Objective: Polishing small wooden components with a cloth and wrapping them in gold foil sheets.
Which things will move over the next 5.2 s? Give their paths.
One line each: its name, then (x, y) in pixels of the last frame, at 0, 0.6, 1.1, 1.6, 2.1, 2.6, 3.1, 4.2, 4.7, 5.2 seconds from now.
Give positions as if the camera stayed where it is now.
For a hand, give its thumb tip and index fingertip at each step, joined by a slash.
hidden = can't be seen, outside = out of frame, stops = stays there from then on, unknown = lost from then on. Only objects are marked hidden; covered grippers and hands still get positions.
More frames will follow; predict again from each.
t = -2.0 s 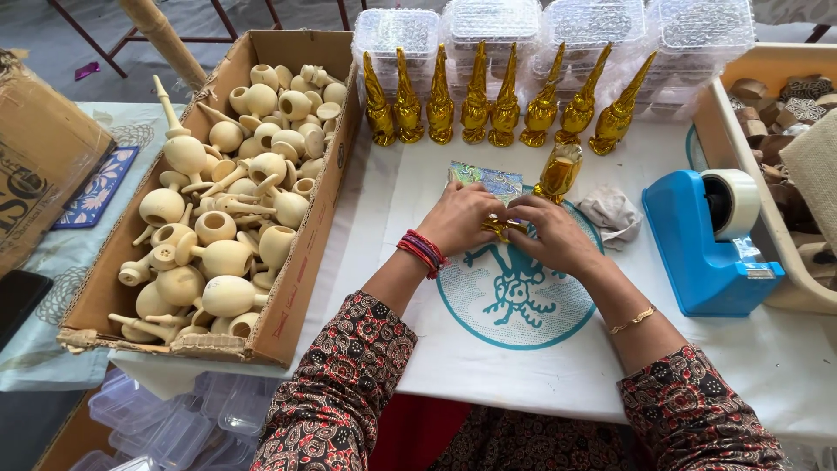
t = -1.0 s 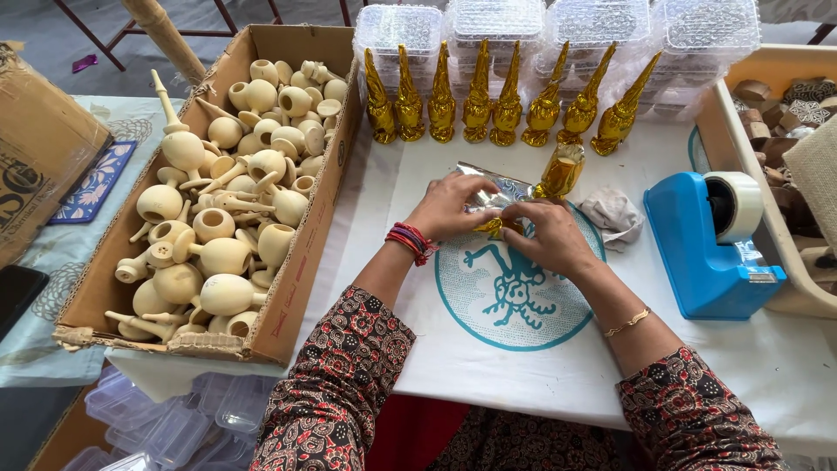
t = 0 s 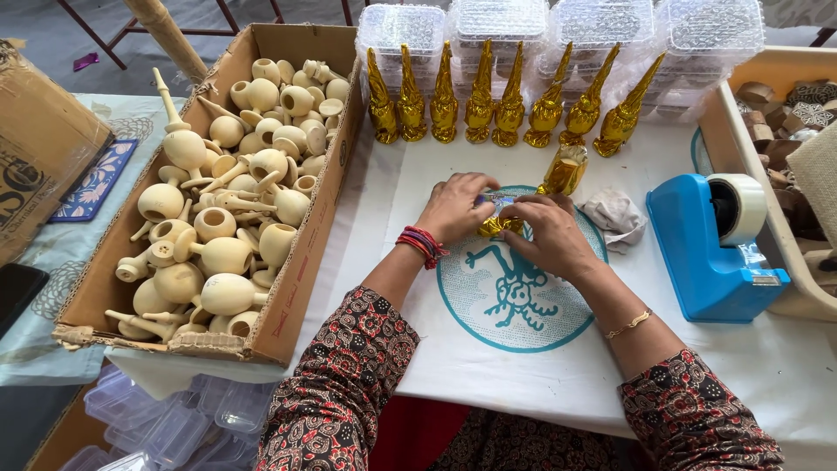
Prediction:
gold foil-wrapped wooden piece: (498, 222) (495, 218) (501, 218) (503, 219) (505, 219) (509, 212) stops
strip of clear tape: hidden hidden hidden hidden hidden (762, 258) (762, 261) (775, 300) (737, 339) hidden
left hand: (487, 206)/(493, 184) (491, 216)/(490, 201) (495, 221)/(494, 221) (492, 218)/(492, 218) (500, 229)/(495, 217) (504, 219)/(500, 211) (502, 218)/(498, 209) stops
right hand: (504, 235)/(503, 218) (502, 232)/(501, 217) (505, 226)/(514, 198) (503, 232)/(502, 209) (512, 222)/(514, 210) (773, 243)/(784, 246) (770, 262)/(776, 274) (789, 298)/(789, 301) (747, 329)/(750, 333) (515, 198)/(540, 171)

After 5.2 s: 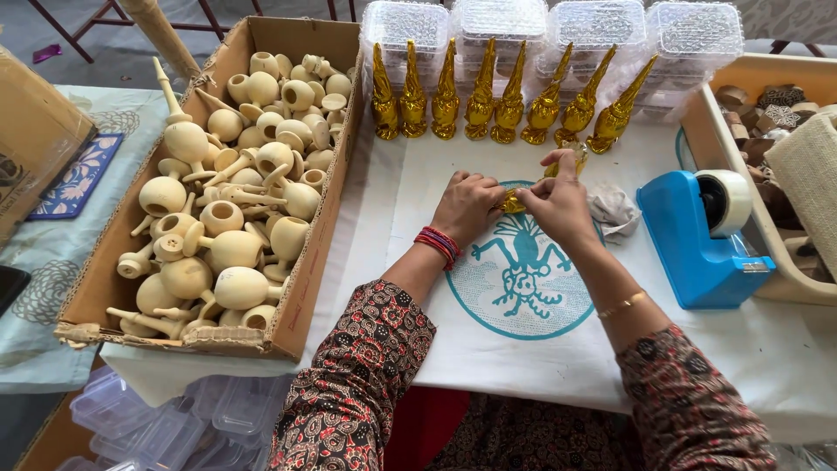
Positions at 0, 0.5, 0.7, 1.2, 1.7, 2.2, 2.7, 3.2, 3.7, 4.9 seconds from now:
gold foil-wrapped wooden piece: (511, 201) (510, 202) (512, 201) (513, 204) (495, 192) (496, 189) (503, 194) (514, 196) (524, 193) (531, 185)
left hand: (502, 211)/(501, 199) (507, 208)/(505, 200) (507, 209)/(503, 200) (506, 218)/(502, 202) (484, 203)/(482, 153) (471, 177)/(475, 172) (482, 192)/(488, 186) (488, 188)/(496, 183) (497, 187)/(505, 182) (500, 170)/(505, 167)
right hand: (521, 193)/(546, 166) (515, 194)/(539, 178) (516, 196)/(540, 179) (511, 214)/(521, 181) (508, 217)/(514, 195) (513, 208)/(512, 188) (522, 200)/(521, 184) (517, 213)/(526, 170) (540, 178)/(529, 186) (525, 200)/(535, 171)

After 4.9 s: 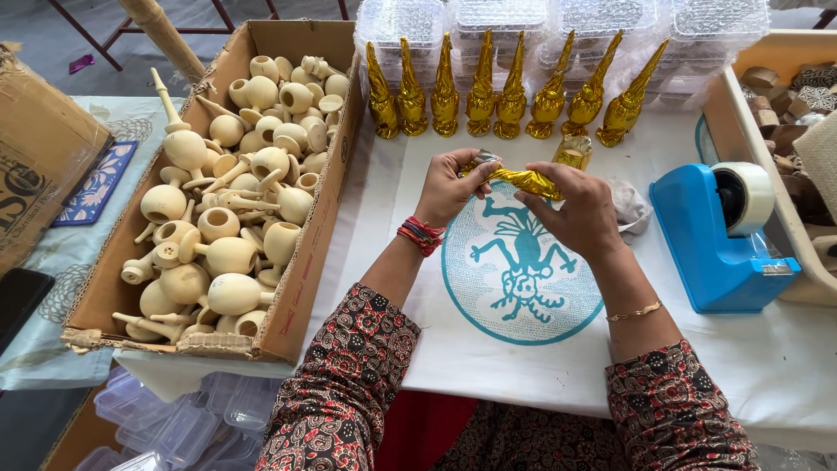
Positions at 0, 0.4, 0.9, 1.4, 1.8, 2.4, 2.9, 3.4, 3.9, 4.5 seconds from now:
gold foil-wrapped wooden piece: (524, 181) (524, 179) (526, 177) (529, 183) (543, 167) (542, 184) (530, 191) (547, 216) (535, 174) (509, 160)
left hand: (492, 165)/(499, 162) (498, 165)/(501, 165) (493, 160)/(499, 163) (507, 175)/(511, 174) (506, 177)/(515, 164) (508, 179)/(512, 177) (516, 191)/(525, 185) (524, 209)/(536, 202) (496, 171)/(502, 164) (477, 157)/(481, 154)
right hand: (518, 196)/(528, 166) (531, 182)/(523, 183) (521, 191)/(528, 161) (541, 177)/(534, 177) (548, 186)/(553, 148) (540, 184)/(547, 163) (527, 196)/(527, 187) (542, 210)/(530, 215) (618, 172)/(620, 160) (807, 238)/(811, 243)

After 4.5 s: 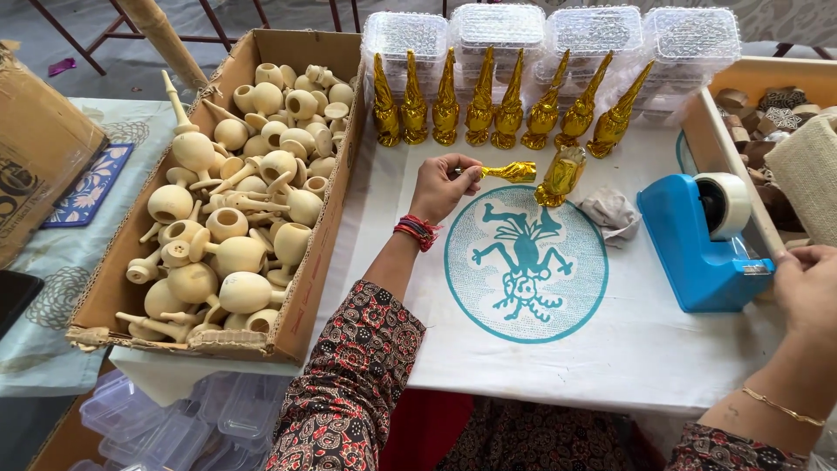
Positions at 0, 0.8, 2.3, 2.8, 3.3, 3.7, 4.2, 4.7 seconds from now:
gold foil-wrapped wooden piece: (509, 171) (514, 178) (537, 157) (542, 161) (530, 168) (534, 178) (517, 191) (525, 187)
strip of clear tape: (764, 259) (764, 238) hidden hidden hidden hidden hidden hidden
left hand: (479, 168)/(482, 166) (484, 173)/(488, 169) (498, 167)/(501, 165) (500, 168)/(503, 169) (497, 168)/(497, 169) (506, 177)/(504, 178) (511, 183)/(508, 186) (501, 187)/(510, 164)
right hand: (783, 252)/(787, 257) (789, 250)/(783, 264) (515, 168)/(543, 170) (512, 172)/(548, 173) (517, 183)/(529, 177) (513, 185)/(516, 178) (513, 193)/(517, 187) (515, 188)/(520, 179)

